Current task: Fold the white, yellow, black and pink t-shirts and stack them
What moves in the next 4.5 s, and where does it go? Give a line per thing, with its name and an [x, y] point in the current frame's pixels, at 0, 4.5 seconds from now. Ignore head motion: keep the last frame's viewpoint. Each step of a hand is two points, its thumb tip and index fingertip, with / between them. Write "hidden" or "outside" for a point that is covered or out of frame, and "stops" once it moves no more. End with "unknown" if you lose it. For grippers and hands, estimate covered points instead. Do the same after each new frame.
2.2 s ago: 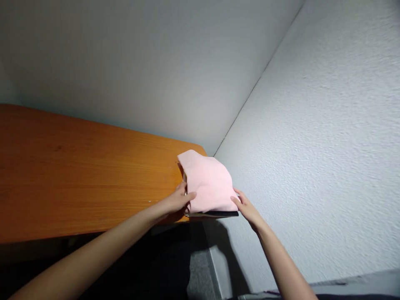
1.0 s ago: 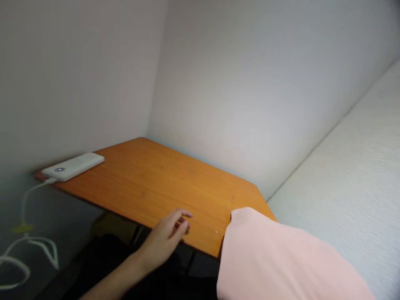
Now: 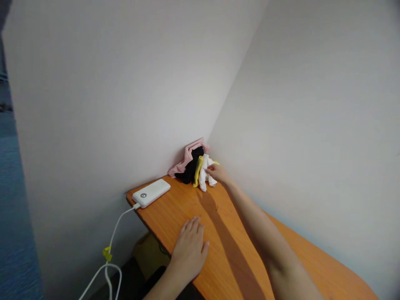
left hand: [206, 241]/[204, 228] [296, 173]/[284, 164]

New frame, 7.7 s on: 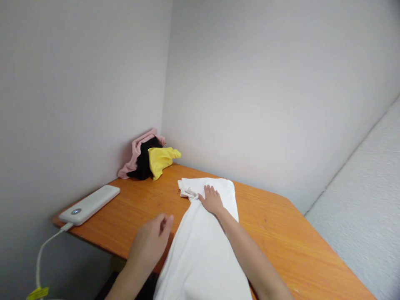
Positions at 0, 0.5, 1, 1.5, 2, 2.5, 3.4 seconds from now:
white t-shirt: [205, 238] [199, 225] [205, 229] [199, 240] [208, 249] [209, 256] [225, 286]
left hand: [170, 217]/[167, 233] [192, 183]/[188, 181] [217, 187]/[215, 185] [210, 208]/[211, 197] [151, 275]/[150, 279] outside [166, 281]/[168, 263]

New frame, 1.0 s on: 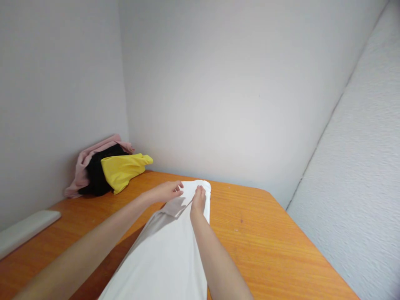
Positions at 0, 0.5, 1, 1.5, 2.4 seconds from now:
white t-shirt: [172, 246] [168, 259] [167, 274] [162, 286] outside
left hand: [183, 193]/[184, 190] [175, 219]/[179, 205] outside outside outside

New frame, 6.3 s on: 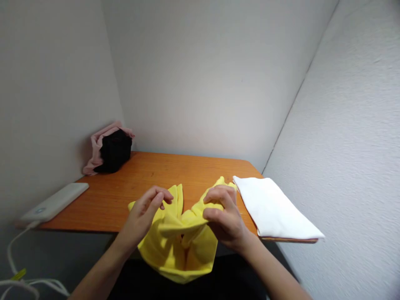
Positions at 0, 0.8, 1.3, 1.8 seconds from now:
yellow t-shirt: [181, 233] [173, 282] [212, 274] hidden
left hand: [165, 195]/[174, 205] [194, 264]/[182, 226] unknown
right hand: [206, 211]/[205, 217] [197, 257]/[203, 249] outside unknown

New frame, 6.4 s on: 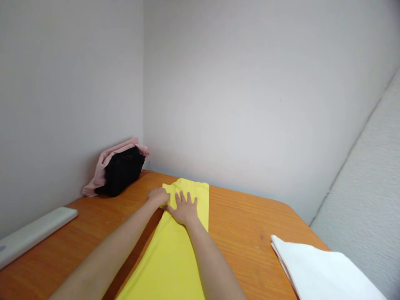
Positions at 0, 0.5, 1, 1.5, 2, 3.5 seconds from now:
yellow t-shirt: [172, 246] [172, 249] [173, 250] [169, 273] outside [184, 240]
right hand: [167, 206]/[177, 193] [179, 200]/[188, 187] [183, 193]/[181, 191] [177, 197]/[179, 193] outside/[197, 268] [215, 224]/[216, 230]

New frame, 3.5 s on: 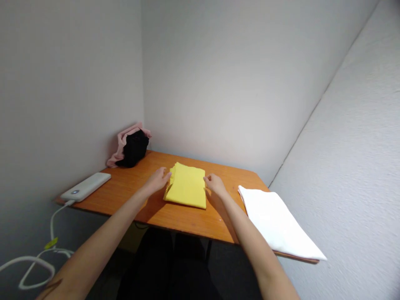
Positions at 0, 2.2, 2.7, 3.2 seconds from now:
yellow t-shirt: [187, 185] [197, 198] [198, 201] [217, 199]
left hand: [172, 171]/[168, 169] [170, 198]/[168, 196] [166, 198]/[167, 195] [208, 185]/[201, 176]
right hand: [205, 176]/[206, 180] [215, 214]/[218, 201] [205, 195]/[213, 195] [223, 178]/[222, 171]

